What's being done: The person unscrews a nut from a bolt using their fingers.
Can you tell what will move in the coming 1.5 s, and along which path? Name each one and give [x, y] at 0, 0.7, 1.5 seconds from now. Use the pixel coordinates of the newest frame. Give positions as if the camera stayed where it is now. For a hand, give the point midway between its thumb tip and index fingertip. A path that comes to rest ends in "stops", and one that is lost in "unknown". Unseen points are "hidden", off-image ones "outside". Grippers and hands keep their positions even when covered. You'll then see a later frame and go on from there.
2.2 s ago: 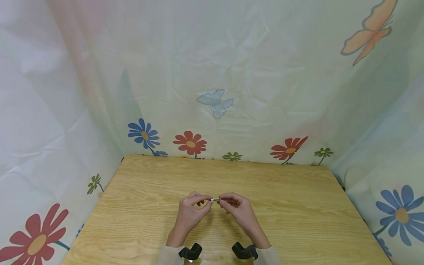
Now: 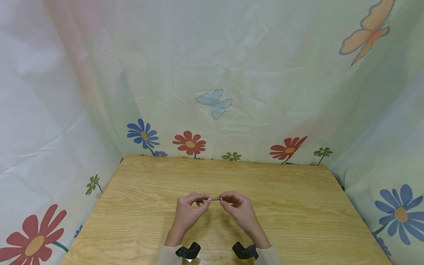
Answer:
silver metal bolt: [213, 199] [212, 202] [212, 208]
small metal nut: [221, 199] [222, 201] [220, 208]
right hand: [229, 199] [231, 201] [229, 208]

